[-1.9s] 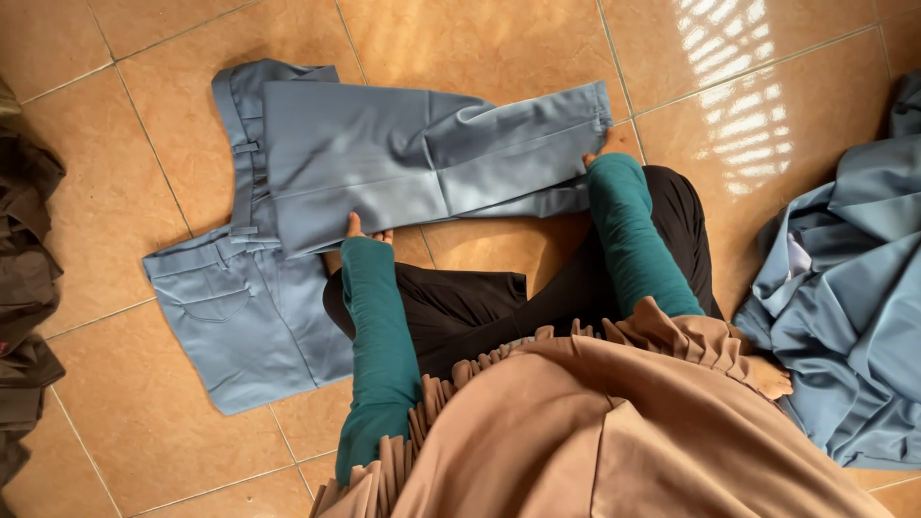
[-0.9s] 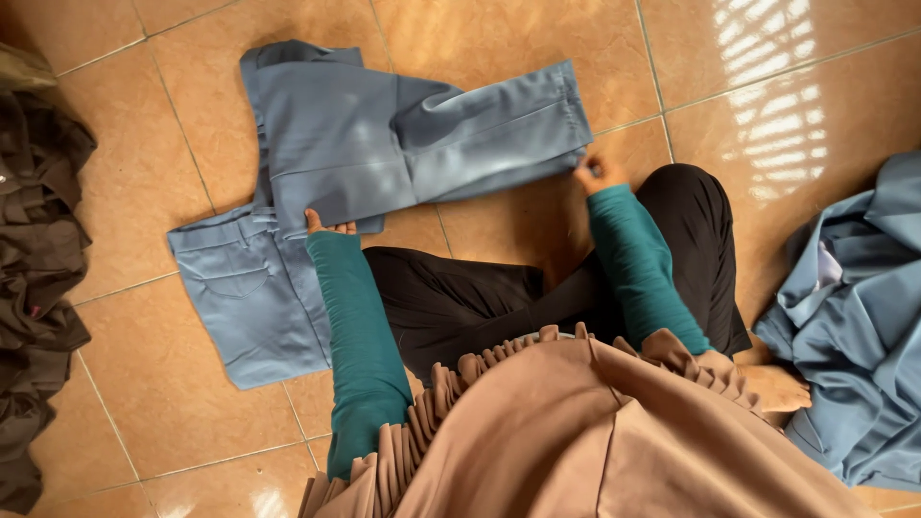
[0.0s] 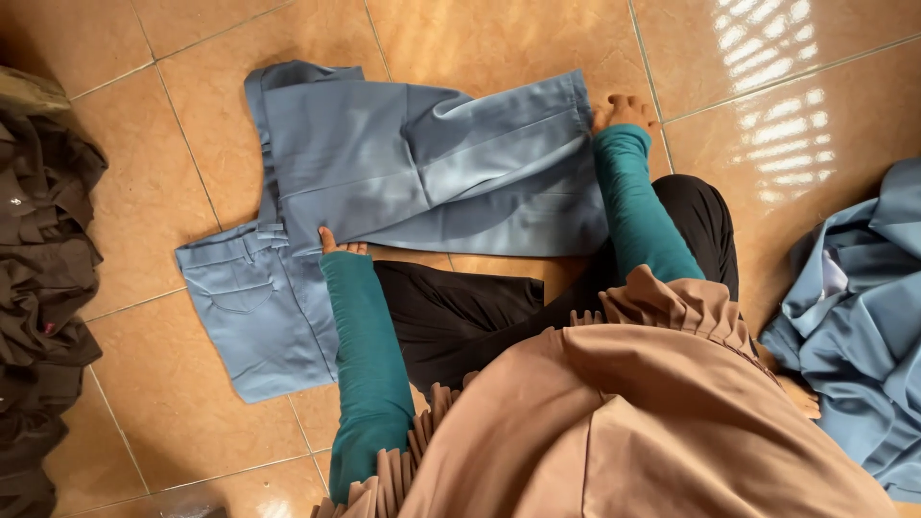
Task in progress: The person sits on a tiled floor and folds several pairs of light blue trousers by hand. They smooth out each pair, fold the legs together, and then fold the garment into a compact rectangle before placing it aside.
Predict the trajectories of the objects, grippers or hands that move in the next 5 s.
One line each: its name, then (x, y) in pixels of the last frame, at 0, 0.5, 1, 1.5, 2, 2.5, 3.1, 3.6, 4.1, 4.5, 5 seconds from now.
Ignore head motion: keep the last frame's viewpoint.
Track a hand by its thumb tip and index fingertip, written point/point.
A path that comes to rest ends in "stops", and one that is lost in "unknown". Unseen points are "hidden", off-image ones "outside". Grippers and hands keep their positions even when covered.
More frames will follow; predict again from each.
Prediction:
light blue trousers: (414, 161) (409, 158) (415, 178) (417, 181) (440, 171) (453, 166) (454, 173) (431, 164) (439, 163) (521, 164) (471, 163)
left hand: (340, 224)/(333, 235) (345, 222)/(333, 230) (350, 234)/(337, 237) (350, 240)/(336, 238) (346, 252)/(333, 248) (369, 236)/(340, 235) (564, 234)/(569, 223) (446, 200)/(432, 202) (446, 228)/(427, 188) (540, 265)/(548, 218) (515, 238)/(492, 236)
right hand: (597, 113)/(609, 103) (561, 60)/(580, 37) (605, 209)/(613, 180) (599, 168)/(619, 162) (641, 132)/(669, 105) (659, 141)/(684, 104) (644, 145)/(680, 73) (576, 186)/(587, 156) (605, 190)/(617, 169) (655, 152)/(682, 96) (512, 221)/(513, 183)

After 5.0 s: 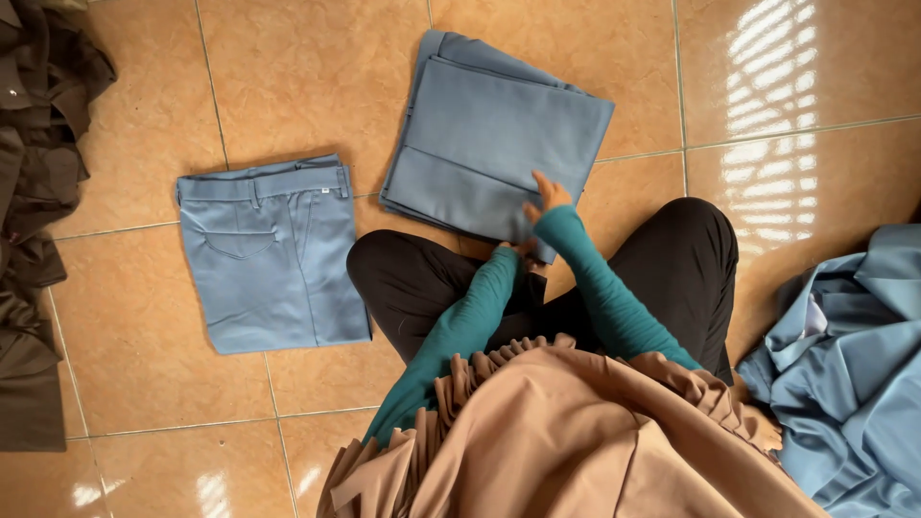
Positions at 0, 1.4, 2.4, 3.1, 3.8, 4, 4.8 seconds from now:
light blue trousers: (497, 144) (477, 146) (523, 128) (492, 171) (286, 244) (286, 240) (289, 265)
left hand: (527, 225)/(502, 220) (437, 193)/(434, 186) (515, 202)/(484, 218) (435, 226)/(431, 205) (300, 326)/(289, 321) (305, 318)/(297, 323) (322, 312)/(289, 318)
right hand: (525, 209)/(533, 172) (540, 238)/(529, 196) (532, 220)/(526, 227) (601, 107)/(597, 104) (348, 179)/(356, 154) (347, 181)/(353, 147) (353, 170)/(365, 157)

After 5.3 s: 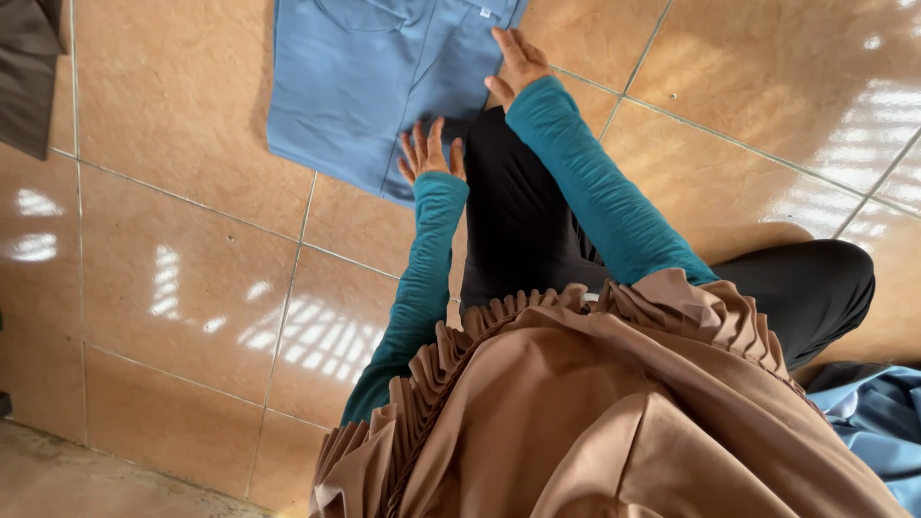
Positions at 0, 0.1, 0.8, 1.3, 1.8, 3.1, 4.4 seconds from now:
light blue trousers: (381, 83) (386, 77) (426, 30) stops
light blue trousers: (871, 417) (871, 417) (871, 417) (871, 417) (871, 417) outside outside
left hand: (458, 140)/(440, 119) (460, 135)/(431, 109) (548, 72)/(517, 29) (656, 87)/(646, 30) (844, 188)/(889, 138) (877, 387)/(890, 354) outside/(891, 342)
right hand: (490, 78)/(497, 29) (491, 79)/(497, 30) (585, 68)/(611, 22) (710, 99)/(749, 64) (848, 212)/(896, 206) (851, 466)/(905, 467) outside

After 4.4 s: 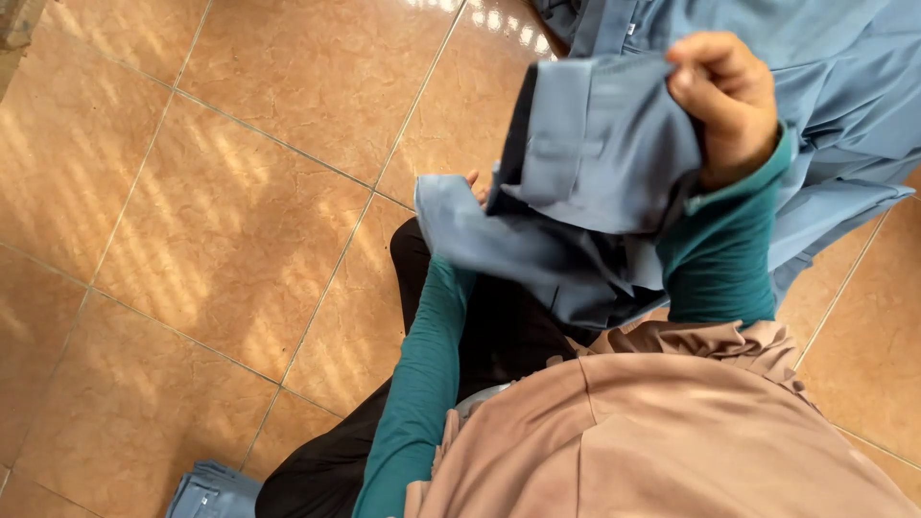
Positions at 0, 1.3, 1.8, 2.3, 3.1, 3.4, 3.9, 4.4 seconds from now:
light blue trousers: (612, 180) (573, 163) (561, 134) (484, 120) (484, 165) (444, 147) (331, 211) (304, 280)
left hand: (459, 189)/(473, 191) (509, 207)/(492, 157) (515, 184)/(508, 156) (361, 127)/(347, 102) (300, 134)/(314, 138) (178, 127)/(186, 132) (150, 375)/(158, 382) (171, 484)/(141, 484)
right hand: (658, 75)/(659, 53) (576, 36)/(593, 43) (568, 53)/(573, 25) (458, 127)/(443, 107) (520, 212)/(522, 198) (538, 123)/(533, 111) (391, 228)/(390, 226) (347, 294)/(351, 293)

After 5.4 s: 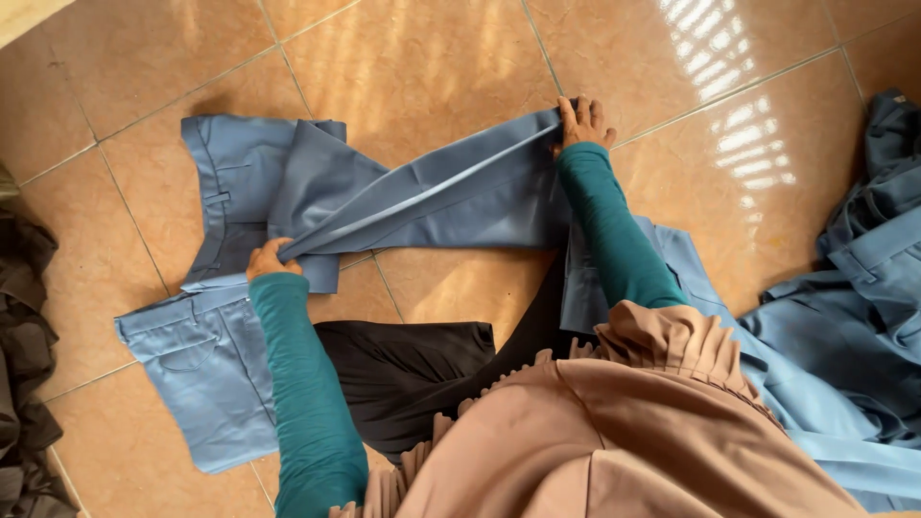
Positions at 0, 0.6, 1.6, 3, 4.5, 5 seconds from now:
light blue trousers: (381, 194) (365, 171) (394, 188) (381, 183) (412, 200) (423, 184)
left hand: (286, 262)/(289, 241) (201, 258)/(195, 224) (425, 256)/(421, 247) (507, 206)/(515, 186) (500, 271)/(496, 282) (436, 264)/(437, 266)
right hand: (552, 152)/(562, 95) (565, 92)/(566, 88) (597, 153)/(610, 138) (504, 123)/(520, 67) (385, 196)/(392, 135) (480, 253)/(465, 217)

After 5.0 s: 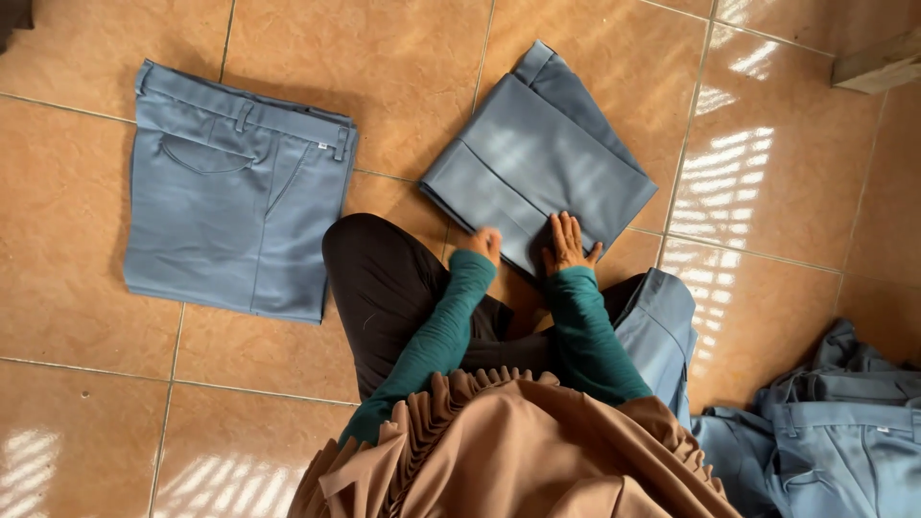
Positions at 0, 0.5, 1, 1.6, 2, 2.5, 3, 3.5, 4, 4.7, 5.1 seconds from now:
light blue trousers: (540, 165) (546, 165) (554, 168) (542, 179) (502, 194) (465, 166) (526, 177) (511, 185) (464, 176) (250, 190) (252, 190)
left hand: (500, 237)/(496, 239) (486, 164)/(480, 167) (464, 166)/(453, 154) (468, 221)/(444, 216) (459, 236)/(455, 229) (541, 186)/(505, 170) (475, 217)/(447, 200) (488, 239)/(460, 227) (377, 223)/(361, 192) (276, 298)/(259, 295) (294, 301)/(274, 301)
right hand: (542, 252)/(553, 216) (556, 249)/(571, 220) (591, 248)/(613, 225) (521, 230)/(539, 204) (550, 217)/(569, 198) (509, 256)/(509, 251) (519, 252)/(508, 253) (564, 257)/(554, 255) (575, 127)/(597, 110) (363, 145)/(377, 123) (365, 132)/(367, 123)

